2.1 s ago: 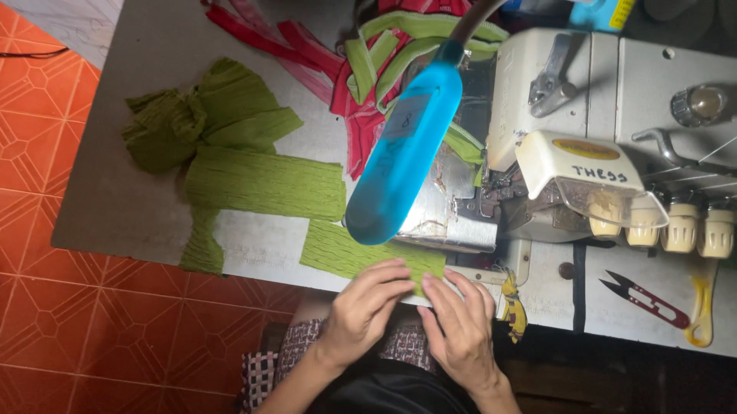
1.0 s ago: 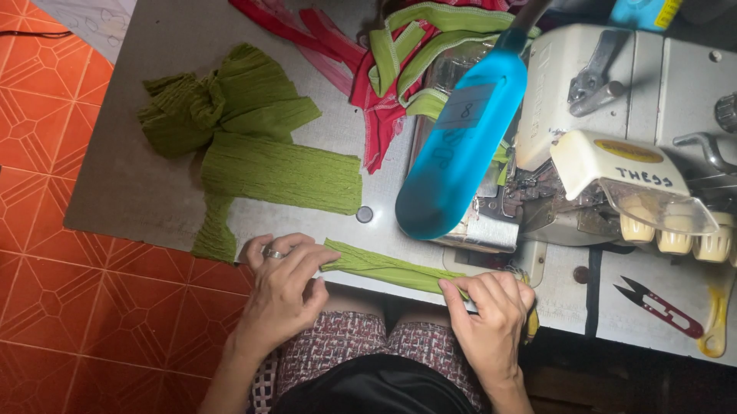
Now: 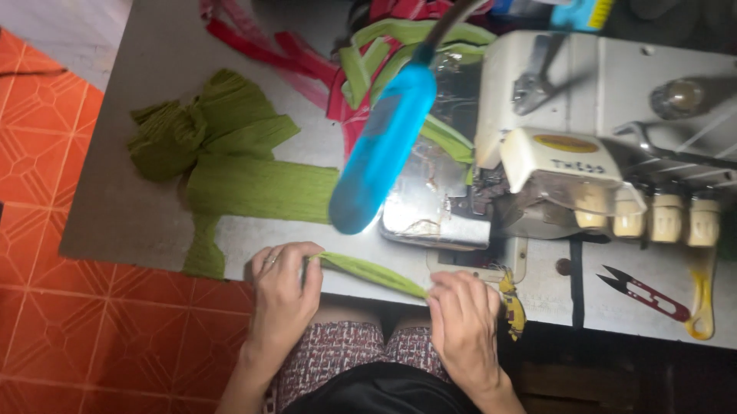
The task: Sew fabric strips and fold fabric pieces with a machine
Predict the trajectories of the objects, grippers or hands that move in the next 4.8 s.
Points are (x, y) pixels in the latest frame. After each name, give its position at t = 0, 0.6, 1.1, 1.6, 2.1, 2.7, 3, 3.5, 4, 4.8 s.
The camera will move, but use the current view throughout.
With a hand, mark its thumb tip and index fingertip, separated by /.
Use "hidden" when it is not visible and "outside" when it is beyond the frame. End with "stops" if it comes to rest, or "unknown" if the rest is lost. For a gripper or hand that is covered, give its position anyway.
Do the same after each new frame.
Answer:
green crinkled fabric strip: (371, 271) (456, 280) (468, 286) (470, 222) (458, 201) (484, 143) stops
green crinkled fabric strip: (265, 191) (265, 191) (265, 191) (265, 191) (265, 191) (265, 191) (291, 188) (365, 252) (398, 266) (390, 272)
left hand: (318, 259)/(320, 254) (467, 206)/(463, 212) (489, 258)/(494, 202) (464, 288)/(473, 240) (427, 272)/(459, 241) (359, 179)/(359, 167) (311, 176)/(309, 174) (423, 283)/(421, 281) (352, 293)/(347, 258) (339, 261)/(336, 256)
right hand: (433, 295)/(434, 295) (426, 348)/(435, 359) (437, 355)/(436, 352) (445, 317)/(439, 316) (468, 253)/(444, 279) (450, 310)/(436, 349) (432, 312)/(421, 341) (436, 300)/(432, 284) (410, 318)/(418, 293) (439, 275)/(452, 288)

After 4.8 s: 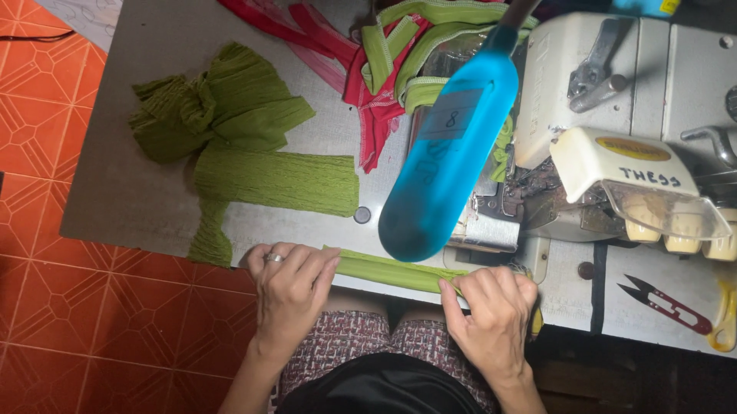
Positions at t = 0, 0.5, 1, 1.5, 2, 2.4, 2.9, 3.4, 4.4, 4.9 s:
green crinkled fabric strip: (391, 271) (392, 272) (498, 282) (506, 212) (506, 261) (503, 209) (493, 178) (497, 145) stops
green crinkled fabric strip: (278, 181) (278, 181) (278, 181) (278, 181) (278, 181) (278, 181) (278, 181) (249, 178) (313, 197) (389, 259)
left hand: (338, 259)/(335, 254) (343, 261)/(334, 241) (476, 231)/(484, 213) (494, 239)/(502, 211) (494, 266)/(499, 211) (461, 283)/(489, 240) (454, 248)/(485, 222) (342, 183)/(337, 170) (358, 234)/(368, 234) (372, 294)/(355, 267)
right hand: (442, 278)/(456, 292) (442, 284)/(444, 274) (475, 325)/(490, 304) (431, 343)/(428, 343) (460, 340)/(444, 346) (477, 291)/(462, 313) (500, 227)/(468, 269) (448, 315)/(437, 355) (417, 294)/(414, 282) (421, 304)/(435, 278)

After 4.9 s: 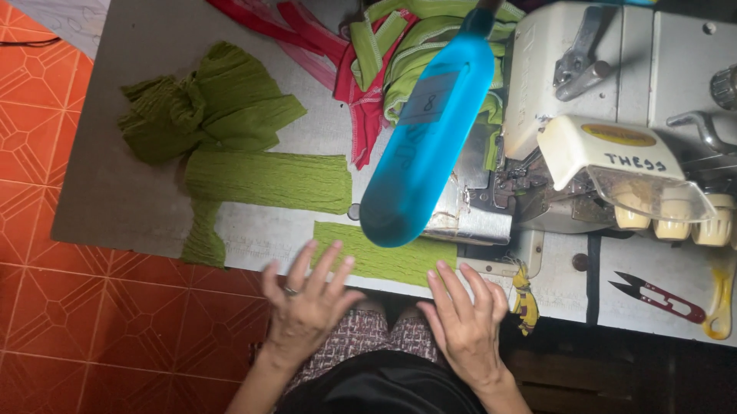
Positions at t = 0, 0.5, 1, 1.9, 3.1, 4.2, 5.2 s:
green crinkled fabric strip: (386, 258) (371, 269) (372, 271) (468, 284) (474, 258) (481, 259) (456, 177)
bunch of white-edged green fabric strips: (420, 52) (420, 52) (420, 52) (420, 52) (420, 52) (420, 52) (385, 44)
left hand: (368, 293)/(351, 266) (318, 261)/(318, 262) (322, 256)/(315, 251) (501, 222)/(506, 213) (463, 362)/(458, 341) (485, 289)/(482, 247) (462, 215)/(453, 150)
right hand: (418, 302)/(431, 275) (433, 281)/(432, 281) (428, 269)/(438, 275) (439, 341)/(447, 317) (452, 346)/(438, 326) (448, 348)/(463, 362) (463, 242)/(462, 229)

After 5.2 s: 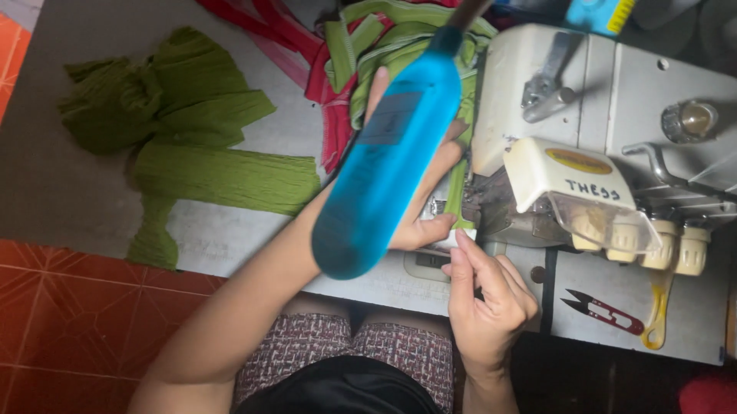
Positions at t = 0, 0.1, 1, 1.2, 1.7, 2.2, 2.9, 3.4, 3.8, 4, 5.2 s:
green crinkled fabric strip: (457, 184) (454, 177) (418, 96) stops
green crinkled fabric strip: (228, 177) (228, 177) (244, 185) (268, 187) (308, 218) (388, 272) (380, 285) (382, 284) (378, 285) (384, 287) (483, 312)
bunch of white-edged green fabric strips: (391, 46) (387, 45) (373, 51) stops
left hand: (460, 221)/(454, 157) (461, 210)/(441, 164) (318, 200)/(307, 196) (278, 169)/(285, 175) (373, 251)/(372, 252) (369, 304)/(354, 278) (321, 272)/(320, 273) (321, 269)/(317, 270) (324, 269)/(314, 263) (341, 265)/(338, 260) (498, 298)/(502, 243)
right hand: (458, 248)/(459, 235) (459, 251)/(457, 237) (391, 340)/(388, 326) (393, 341)/(390, 327) (415, 330)/(414, 314) (413, 315)/(435, 295) (432, 291)/(439, 302) (437, 293)/(441, 299) (424, 295)/(429, 283) (428, 303)/(433, 301) (447, 367)/(442, 373)

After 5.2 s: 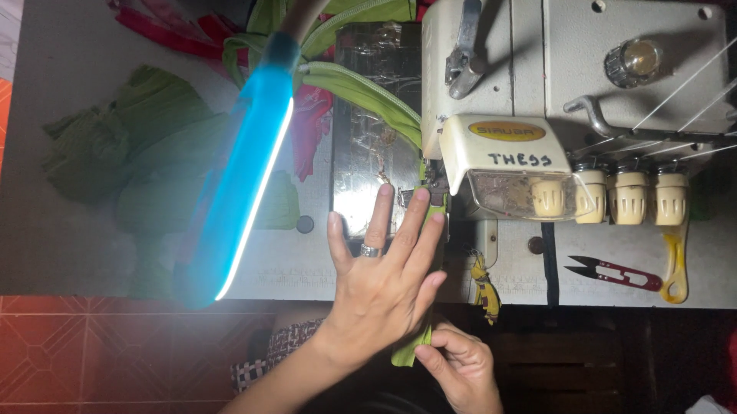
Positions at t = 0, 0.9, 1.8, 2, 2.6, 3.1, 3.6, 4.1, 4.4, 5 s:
green crinkled fabric strip: (426, 287) (421, 259) (407, 212) (395, 184) (394, 156) (429, 106) stops
green crinkled fabric strip: (236, 204) (236, 204) (236, 204) (236, 204) (236, 204) (202, 208) (223, 214) (309, 252) (363, 285) (362, 295)
bunch of white-edged green fabric strips: (294, 32) (294, 32) (294, 32) (294, 32) (267, 51) (286, 68) stops
left hand: (440, 271)/(437, 215) (407, 354)/(410, 347) (401, 280)/(397, 248) (394, 253)/(385, 220) (362, 98)/(363, 51) (282, 227)/(258, 210) (216, 200)/(220, 198) (371, 296)/(367, 292) (392, 332)/(394, 313) (304, 299)/(306, 297)
right hand: (418, 348)/(416, 355) (419, 353)/(403, 339) (407, 296)/(409, 316) (410, 264)/(416, 290) (409, 264)/(417, 310) (375, 341)/(409, 372) (248, 297)/(250, 238) (409, 335)/(403, 302) (404, 324)/(409, 300) (421, 305)/(422, 308)

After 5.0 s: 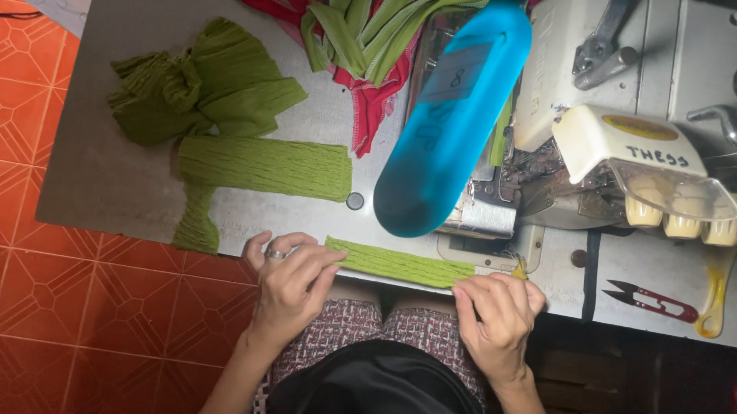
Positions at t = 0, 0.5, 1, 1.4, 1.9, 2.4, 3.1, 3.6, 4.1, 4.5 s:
green crinkled fabric strip: (398, 265) (397, 264) (391, 263) (480, 271) (462, 269) (479, 272) (472, 255) (471, 254) (478, 253) (482, 246)
left hand: (340, 261)/(344, 259) (351, 252)/(335, 252) (338, 248)/(334, 249) (505, 212)/(523, 194) (487, 204)/(484, 208) (467, 253)/(512, 204) (464, 343)/(460, 334) (459, 358)/(465, 337) (479, 366)/(474, 351) (482, 278)/(481, 237)
right hand: (455, 283)/(456, 286) (455, 267)/(464, 286) (446, 277)/(452, 274) (449, 332)/(468, 303) (421, 338)/(449, 350) (427, 351)/(445, 355) (455, 339)/(446, 341) (452, 347)/(444, 338) (469, 349)/(459, 359) (451, 332)/(464, 355)

